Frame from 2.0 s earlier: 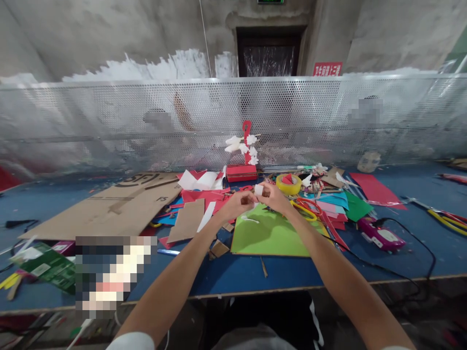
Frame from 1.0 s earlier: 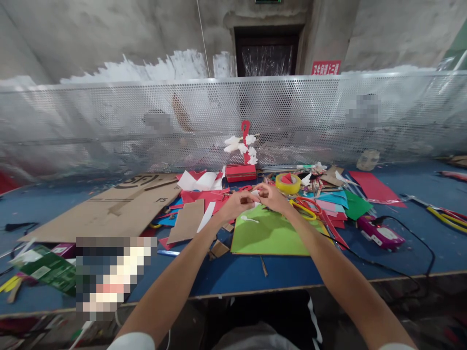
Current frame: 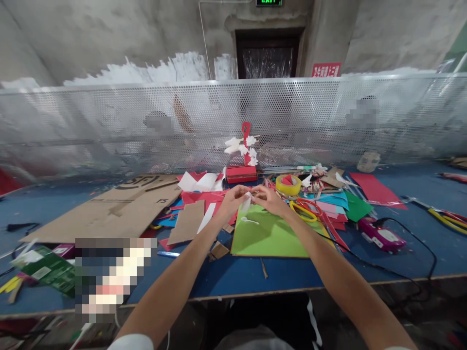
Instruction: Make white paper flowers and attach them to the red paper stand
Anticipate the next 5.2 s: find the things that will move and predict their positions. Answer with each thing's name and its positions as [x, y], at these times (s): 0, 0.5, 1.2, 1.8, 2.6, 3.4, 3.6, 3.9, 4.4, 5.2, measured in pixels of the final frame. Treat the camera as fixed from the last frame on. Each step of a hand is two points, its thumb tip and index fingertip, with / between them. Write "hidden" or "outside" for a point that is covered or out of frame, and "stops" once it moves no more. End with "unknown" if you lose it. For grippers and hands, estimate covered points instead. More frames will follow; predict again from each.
left hand: [251, 195]/[249, 192] [249, 194]/[247, 190] [248, 195]/[247, 190] [250, 196]/[249, 193] [249, 199]/[249, 201] stops

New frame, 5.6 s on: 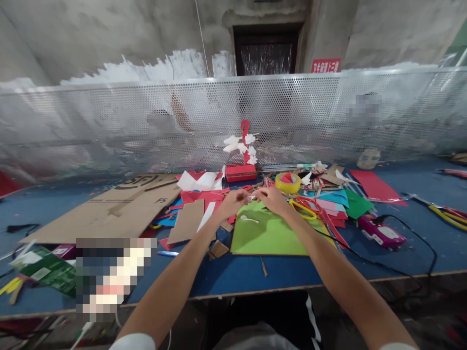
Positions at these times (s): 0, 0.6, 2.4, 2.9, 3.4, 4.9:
small white tissue piece: [253, 196] [252, 198] [250, 198] [248, 197] [249, 197] [249, 217]

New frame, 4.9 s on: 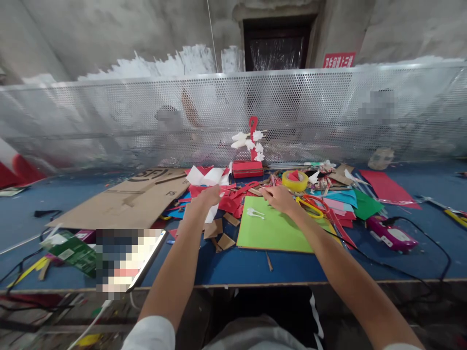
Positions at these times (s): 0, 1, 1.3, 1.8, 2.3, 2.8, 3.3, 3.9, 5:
right hand: [260, 189]/[267, 201] [258, 189]/[258, 192] [258, 190]/[259, 190] [260, 189]/[262, 187] [260, 189]/[262, 186] [260, 189]/[261, 186] [258, 190]/[261, 187] [258, 191]/[259, 190] [259, 190]/[259, 191]

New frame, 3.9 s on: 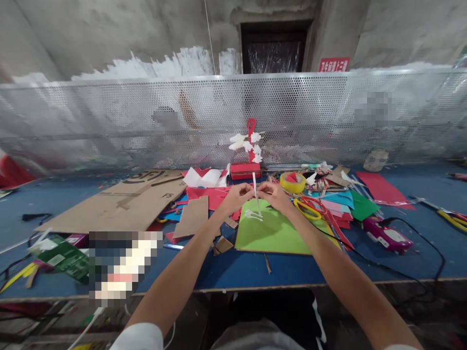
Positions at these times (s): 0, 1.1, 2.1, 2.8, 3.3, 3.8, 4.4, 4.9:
white tissue strip: [256, 193] [257, 193] [256, 192] [252, 187] [238, 181] [242, 185] [248, 188] [253, 190]
thin white tissue layer: hidden hidden hidden hidden [282, 180] [288, 198] [293, 208] [291, 194]
left hand: [255, 192]/[253, 195] [256, 192]/[255, 194] [256, 192]/[251, 192] [241, 192]/[244, 188] [238, 184]/[237, 188] [242, 184]/[242, 183] [247, 184]/[243, 186] [255, 192]/[250, 189]
right hand: [256, 192]/[258, 192] [257, 192]/[258, 193] [257, 192]/[258, 193] [267, 188]/[267, 187] [283, 176]/[285, 176] [288, 194]/[290, 195] [271, 190]/[271, 186] [255, 195]/[257, 196]

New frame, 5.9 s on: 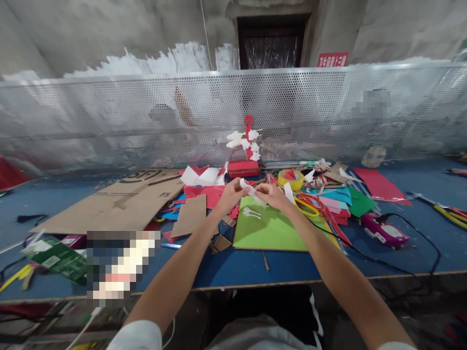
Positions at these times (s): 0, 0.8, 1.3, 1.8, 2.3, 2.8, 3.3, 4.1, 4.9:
left hand: [250, 190]/[248, 185] [254, 196]/[251, 198] [254, 198]/[253, 200] [255, 202]/[253, 202] [256, 201]/[252, 201] [256, 200]/[254, 198] [257, 199]/[255, 193] [255, 197]/[256, 194] [250, 189]/[250, 186]

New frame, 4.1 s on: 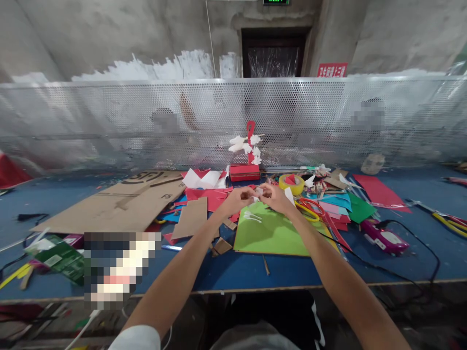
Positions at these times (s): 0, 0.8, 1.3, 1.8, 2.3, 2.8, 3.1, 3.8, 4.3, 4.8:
left hand: [257, 201]/[257, 197] [251, 192]/[251, 190] [251, 192]/[250, 191] [252, 193]/[249, 191] [250, 194]/[253, 192] [251, 193]/[252, 195] [251, 194]/[252, 196] [254, 196]/[251, 199] stops

